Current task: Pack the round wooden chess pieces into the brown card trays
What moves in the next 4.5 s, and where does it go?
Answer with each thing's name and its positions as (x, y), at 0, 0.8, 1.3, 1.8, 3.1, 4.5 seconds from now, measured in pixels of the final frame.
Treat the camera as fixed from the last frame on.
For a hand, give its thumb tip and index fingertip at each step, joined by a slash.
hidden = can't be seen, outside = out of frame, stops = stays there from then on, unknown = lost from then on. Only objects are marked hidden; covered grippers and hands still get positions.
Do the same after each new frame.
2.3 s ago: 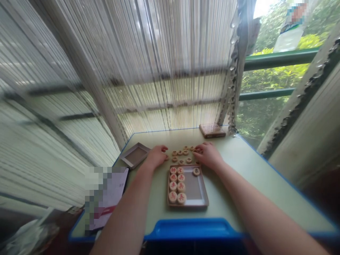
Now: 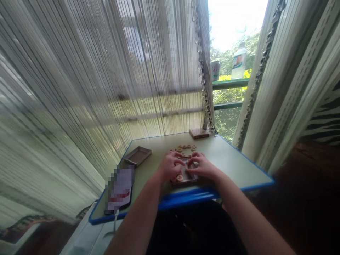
left hand: (179, 165)/(186, 166) (187, 166)/(190, 166) (189, 165)/(192, 167) (188, 164)/(192, 166) (173, 154)/(176, 149) (179, 155)/(178, 153)
right hand: (189, 170)/(188, 167) (191, 169)/(189, 165) (193, 168)/(191, 164) (193, 167)/(192, 164) (193, 152)/(189, 154) (190, 149)/(187, 149)

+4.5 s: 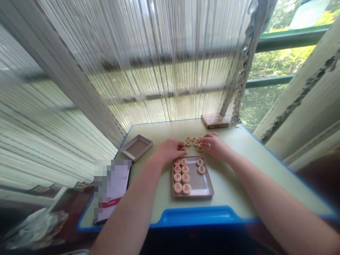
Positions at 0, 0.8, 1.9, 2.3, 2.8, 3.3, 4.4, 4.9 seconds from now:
round wooden chess piece: hidden (191, 146) (203, 152) (202, 155) (201, 158) stops
left hand: (186, 152)/(185, 148) (189, 149)/(188, 146) (204, 160)/(202, 151) (204, 160)/(202, 155) (204, 163)/(201, 158) (204, 164)/(202, 159) (180, 147)/(179, 140) (173, 148)/(173, 144)
right hand: (201, 144)/(196, 144) (195, 147)/(193, 145) (204, 156)/(204, 151) (203, 160)/(203, 156) (203, 162)/(203, 159) (201, 163)/(202, 159) (207, 149)/(205, 146) (211, 148)/(203, 147)

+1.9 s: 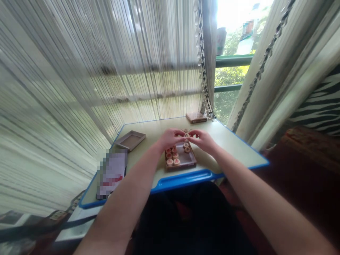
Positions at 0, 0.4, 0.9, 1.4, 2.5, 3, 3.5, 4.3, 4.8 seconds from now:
round wooden chess piece: (187, 137) (187, 140) (186, 143) stops
left hand: (187, 139)/(186, 136) (187, 142)/(186, 139) (188, 145)/(186, 142) (188, 145)/(187, 142) (169, 137)/(167, 132) (163, 139)/(163, 136) (169, 136)/(165, 138) (167, 135)/(166, 136) (166, 137)/(168, 133)
right hand: (187, 138)/(187, 135) (187, 142)/(187, 140) (187, 144)/(187, 142) (186, 145)/(187, 143) (190, 136)/(189, 136) (193, 136)/(188, 136) (194, 133)/(191, 133) (194, 134)/(191, 133) (196, 131)/(194, 131)

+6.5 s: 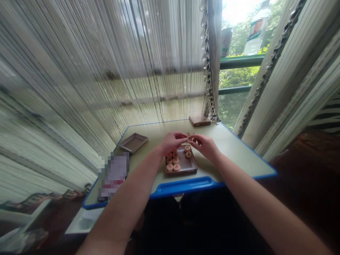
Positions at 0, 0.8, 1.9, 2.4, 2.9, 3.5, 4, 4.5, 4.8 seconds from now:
round wooden chess piece: (189, 140) (188, 151) stops
left hand: (190, 140)/(189, 138) (187, 154)/(186, 152) (171, 138)/(171, 135) (172, 144)/(171, 137) (173, 142)/(172, 137) (170, 141)/(172, 136) (169, 142)/(172, 136) (172, 141)/(172, 137) (173, 141)/(172, 138)
right hand: (190, 143)/(189, 139) (189, 156)/(189, 152) (194, 139)/(193, 137) (185, 140)/(186, 130) (186, 133)/(185, 135) (188, 135)/(186, 135) (193, 140)/(189, 137) (198, 137)/(193, 134) (196, 138)/(192, 137)

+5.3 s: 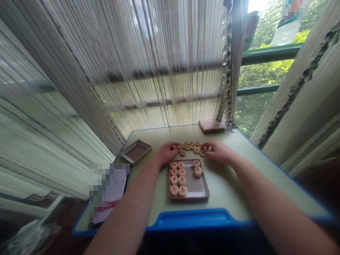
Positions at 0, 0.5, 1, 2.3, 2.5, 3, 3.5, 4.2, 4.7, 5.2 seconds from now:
round wooden chess piece: hidden hidden (204, 146) (203, 162) (202, 168) (198, 182) (200, 186) (201, 184) (202, 181) (201, 180)
left hand: (178, 151)/(181, 145) (181, 151)/(184, 146) (181, 150)/(184, 145) (195, 163)/(194, 156) (197, 173)/(196, 165) (197, 191)/(196, 185) (200, 198)/(200, 196) (203, 198)/(201, 196) (203, 193)/(201, 192) (203, 191)/(201, 190)
right hand: (206, 152)/(201, 149) (204, 149)/(202, 148) (206, 146)/(202, 145) (205, 171)/(202, 163) (206, 179)/(203, 171) (201, 191)/(198, 183) (205, 189)/(200, 188) stops

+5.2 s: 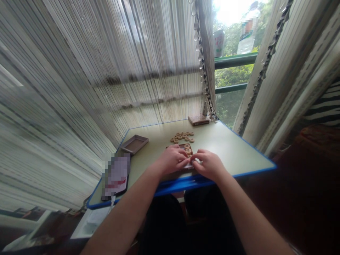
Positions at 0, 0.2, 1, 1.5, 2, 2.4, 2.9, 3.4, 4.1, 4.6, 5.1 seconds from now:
left hand: (191, 161)/(190, 163) (190, 160)/(190, 163) (176, 138)/(177, 140) (175, 131)/(178, 130) (176, 136)/(178, 135) (175, 137)/(176, 135) (175, 137)/(176, 135) (174, 137)/(174, 135) (170, 142)/(172, 136) (172, 142)/(172, 140) (174, 140)/(176, 137)
right hand: (194, 161)/(191, 162) (194, 161)/(191, 161) (194, 151)/(190, 145) (183, 133)/(182, 130) (183, 135)/(180, 134) (187, 139)/(186, 139) (183, 140)/(182, 138) (188, 139)/(186, 136) (194, 141)/(192, 139) (190, 143)/(192, 141) (192, 135)/(191, 135)

